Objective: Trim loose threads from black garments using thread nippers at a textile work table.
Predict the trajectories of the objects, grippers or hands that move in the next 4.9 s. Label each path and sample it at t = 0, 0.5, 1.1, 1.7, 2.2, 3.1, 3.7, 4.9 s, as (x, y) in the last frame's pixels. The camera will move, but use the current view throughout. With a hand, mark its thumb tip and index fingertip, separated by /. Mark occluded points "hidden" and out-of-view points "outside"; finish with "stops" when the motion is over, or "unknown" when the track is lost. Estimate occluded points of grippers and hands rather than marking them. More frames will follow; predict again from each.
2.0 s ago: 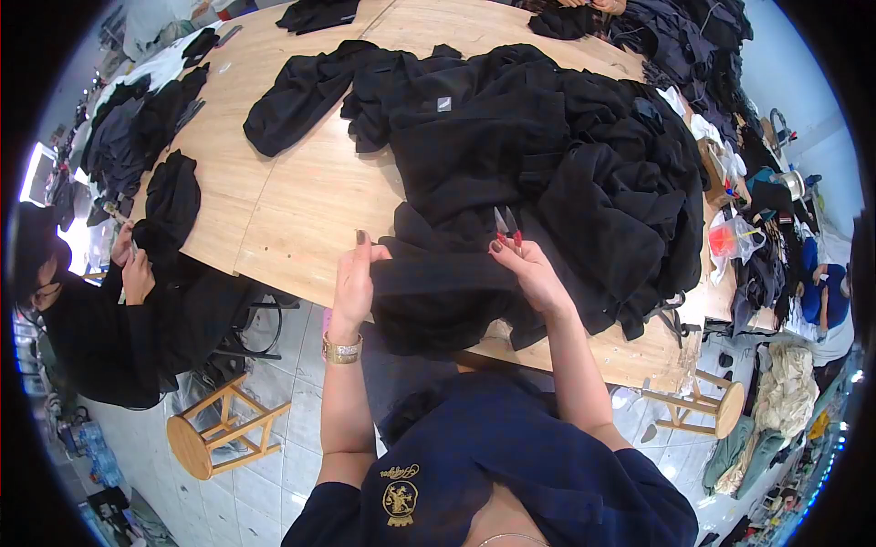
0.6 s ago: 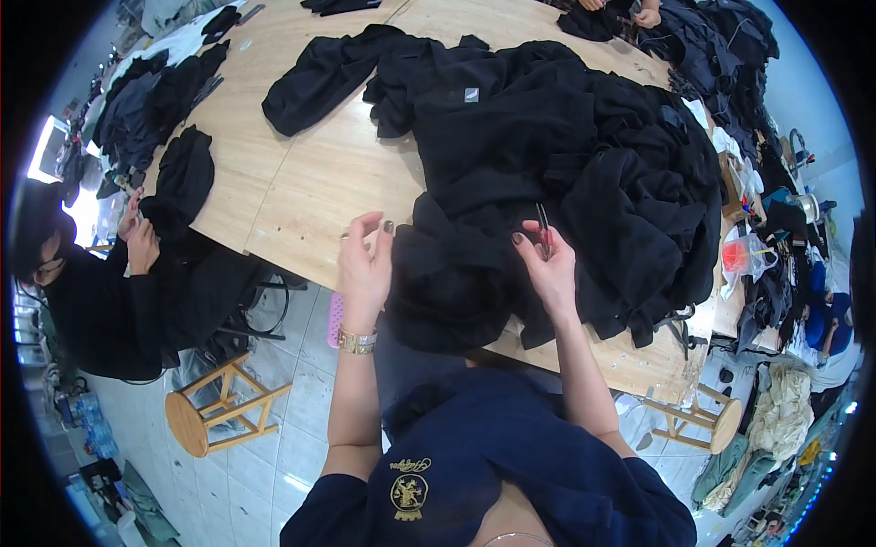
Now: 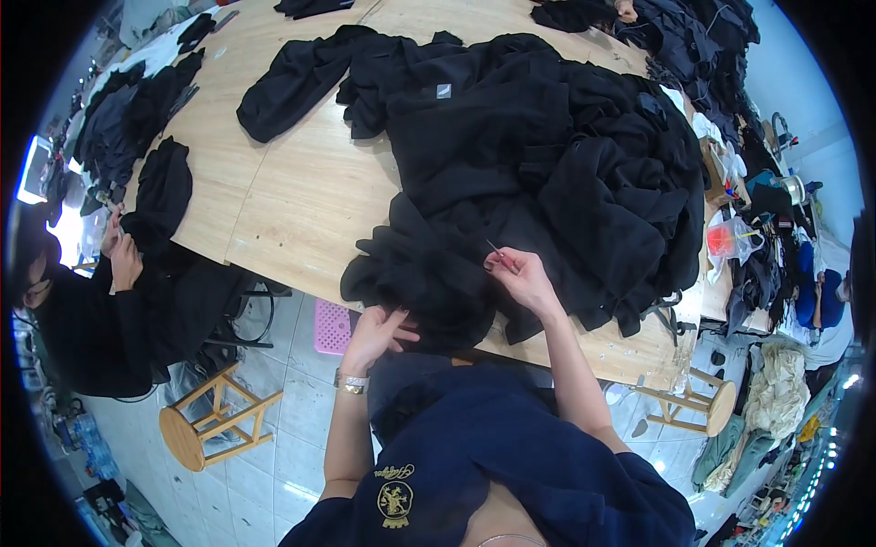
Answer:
red-handled thread nippers: (502, 257) (507, 240) (493, 248) (476, 259) (478, 246) (484, 262) (482, 294) (482, 275)
black garment with ribbed hem: (424, 280) (422, 275) (418, 278) (415, 272) (413, 271) (415, 268) (410, 266) (411, 261)
left hand: (405, 305)/(407, 317) (387, 289)/(401, 293) (458, 292)/(467, 287) (449, 279)/(449, 282) (446, 277)/(451, 278) (443, 276)/(449, 280) (436, 274)/(437, 273) (434, 271)/(439, 269)
right hand: (490, 261)/(487, 262) (497, 254)/(487, 252) (481, 265)/(472, 264) (479, 264)/(473, 256) (479, 262)/(474, 256) (482, 274)/(474, 262) (475, 290)/(478, 275) (472, 288)/(493, 283)

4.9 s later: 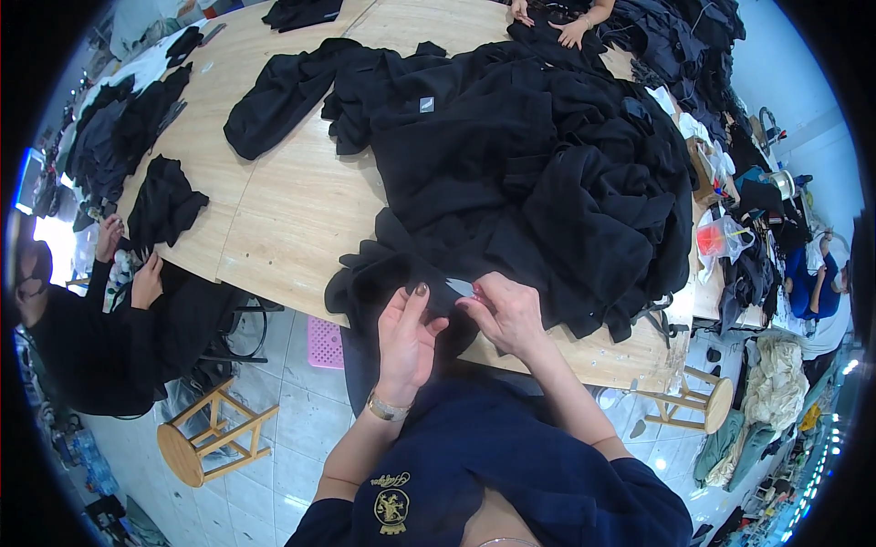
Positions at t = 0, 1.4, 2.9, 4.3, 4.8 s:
red-handled thread nippers: (468, 290) (499, 267) (475, 275) (481, 265) (461, 297)
left hand: (419, 288)/(424, 286) (432, 291)/(430, 295) (422, 295)/(433, 292) (417, 288)/(430, 277) (434, 293)/(422, 267)
right hand: (458, 303)/(479, 297) (470, 280)/(472, 281) (458, 286)/(464, 273) (457, 277)/(460, 271) (455, 297)/(444, 277)

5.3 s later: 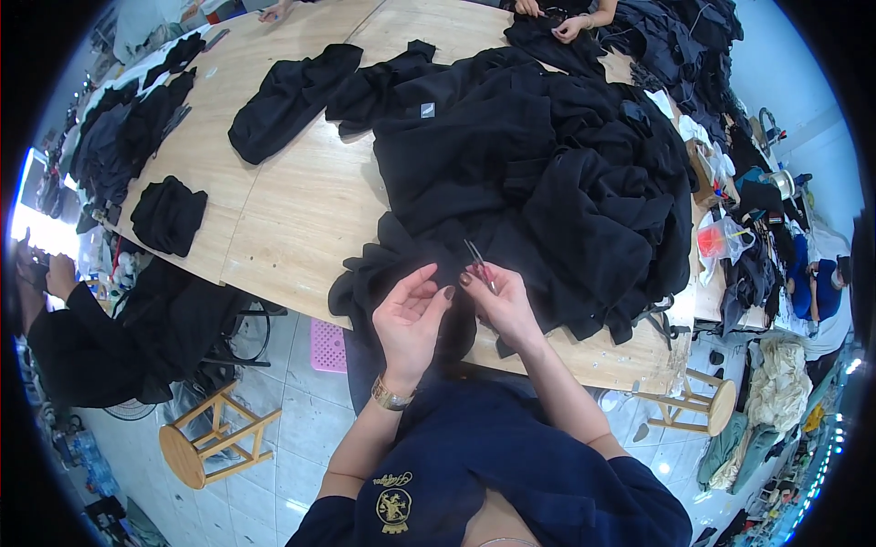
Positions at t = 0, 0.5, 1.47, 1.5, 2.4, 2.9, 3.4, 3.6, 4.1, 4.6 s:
red-handled thread nippers: (482, 267) (482, 257) (475, 282) (475, 281) (465, 285) (464, 286) (462, 290) (461, 290) (468, 288) (460, 291)
left hand: (448, 294)/(432, 264) (451, 295)/(418, 259) (439, 296)/(423, 272) (440, 296)/(426, 275) (430, 295)/(424, 282) stops
right hand: (465, 273)/(462, 282) (465, 270)/(467, 284) (457, 287)/(451, 271) (458, 287)/(451, 272) (458, 297)/(478, 297) (456, 299)/(477, 297) (454, 306)/(475, 301) (454, 306)/(474, 301) (460, 298)/(473, 303) (452, 304)/(471, 305)

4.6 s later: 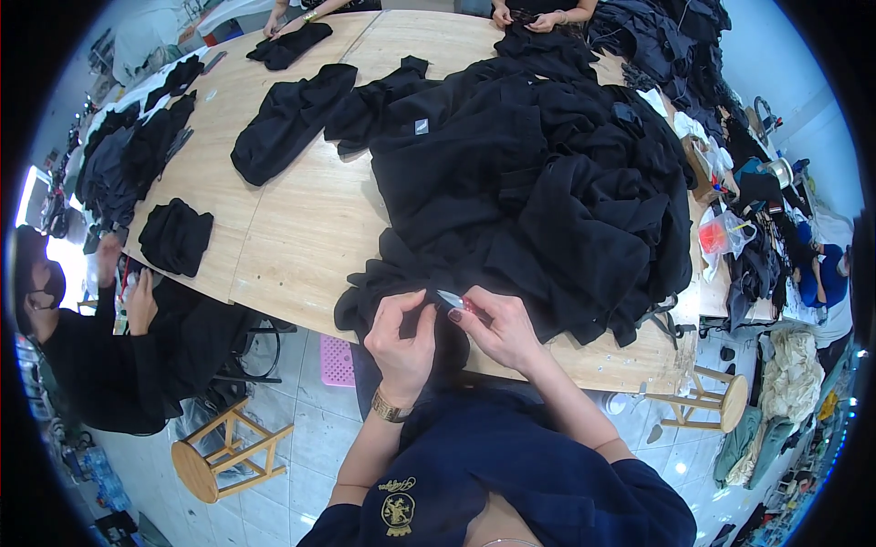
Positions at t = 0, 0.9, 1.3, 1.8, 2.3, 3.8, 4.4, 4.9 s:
red-handled thread nippers: (458, 302) (465, 296) (458, 302) (458, 302) (462, 300) (480, 279) (462, 303) (461, 301)
right hand: (451, 315)/(471, 315) (456, 308)/(476, 311) (451, 315)/(473, 313) (457, 316)/(476, 312) (461, 316)/(479, 310) (460, 291)/(471, 291) (457, 318)/(482, 315) (458, 314)/(482, 313)

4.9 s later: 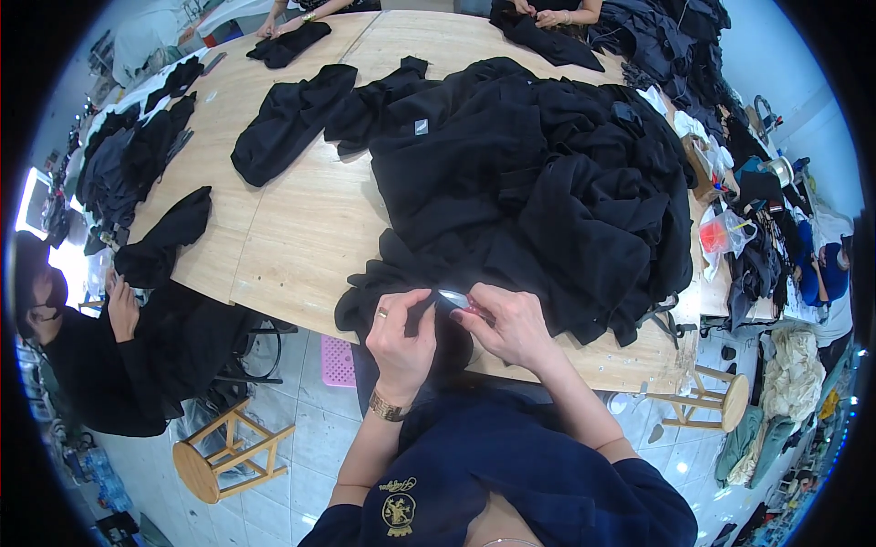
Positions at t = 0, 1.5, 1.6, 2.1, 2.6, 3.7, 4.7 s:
red-handled thread nippers: (461, 302) (491, 264) (487, 269) (517, 266) (529, 289) (558, 293) (425, 293)
black garment with ribbed hem: (408, 283) (417, 286) (424, 291) (420, 303) (424, 323) (437, 321) (391, 325)
left hand: (428, 305)/(424, 295) (437, 307)/(428, 289) (432, 308)/(421, 288) (438, 334)/(421, 339) (424, 342)/(415, 340) (427, 341)/(424, 331) (350, 325)/(377, 310)
right hand: (457, 315)/(482, 314) (455, 294)/(482, 286) (452, 296)/(479, 286) (494, 308)/(507, 287) (518, 328)/(523, 308) (543, 321)/(550, 308) (421, 325)/(437, 297)

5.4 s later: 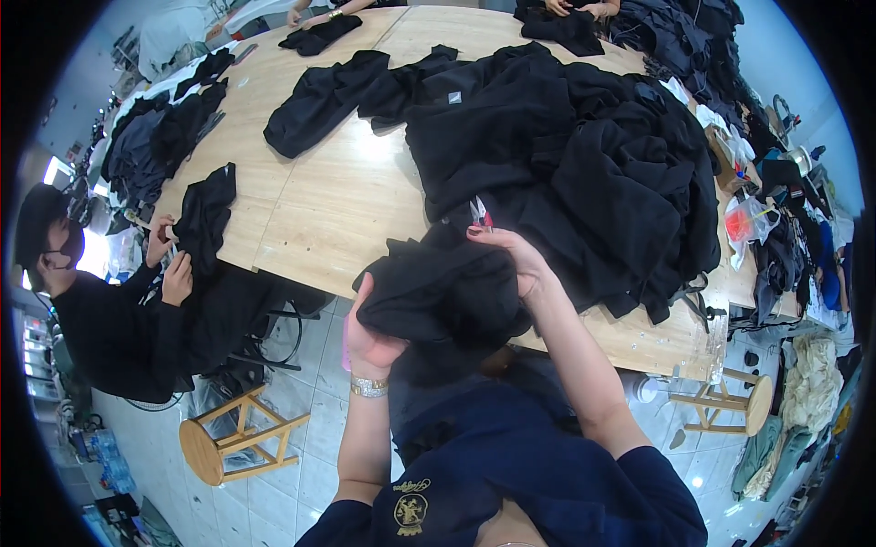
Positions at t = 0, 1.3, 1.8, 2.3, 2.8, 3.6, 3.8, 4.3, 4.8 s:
red-handled thread nippers: (482, 217) (536, 201) (555, 222) (526, 249) (528, 251) (522, 248) (520, 230) (558, 245) (537, 289)
black garment with ribbed hem: (438, 294) (445, 273) (446, 265) (446, 282) (442, 288) (437, 301) (439, 304) (416, 248) (430, 281)
left hand: (361, 278)/(402, 265) (382, 309)/(402, 298) (357, 287)/(383, 263) (406, 290)/(367, 269) (382, 269)/(382, 271) (375, 292)/(399, 283) (413, 351)/(423, 325) (352, 336)/(346, 313) (371, 340)/(367, 350)
right hand: (471, 234)/(469, 233) (514, 209)/(515, 203) (539, 232)/(535, 223) (504, 275)/(519, 262) (507, 277)/(521, 267) (500, 300)/(513, 267) (497, 264)/(511, 245) (528, 244)/(547, 230) (532, 310)/(539, 285)

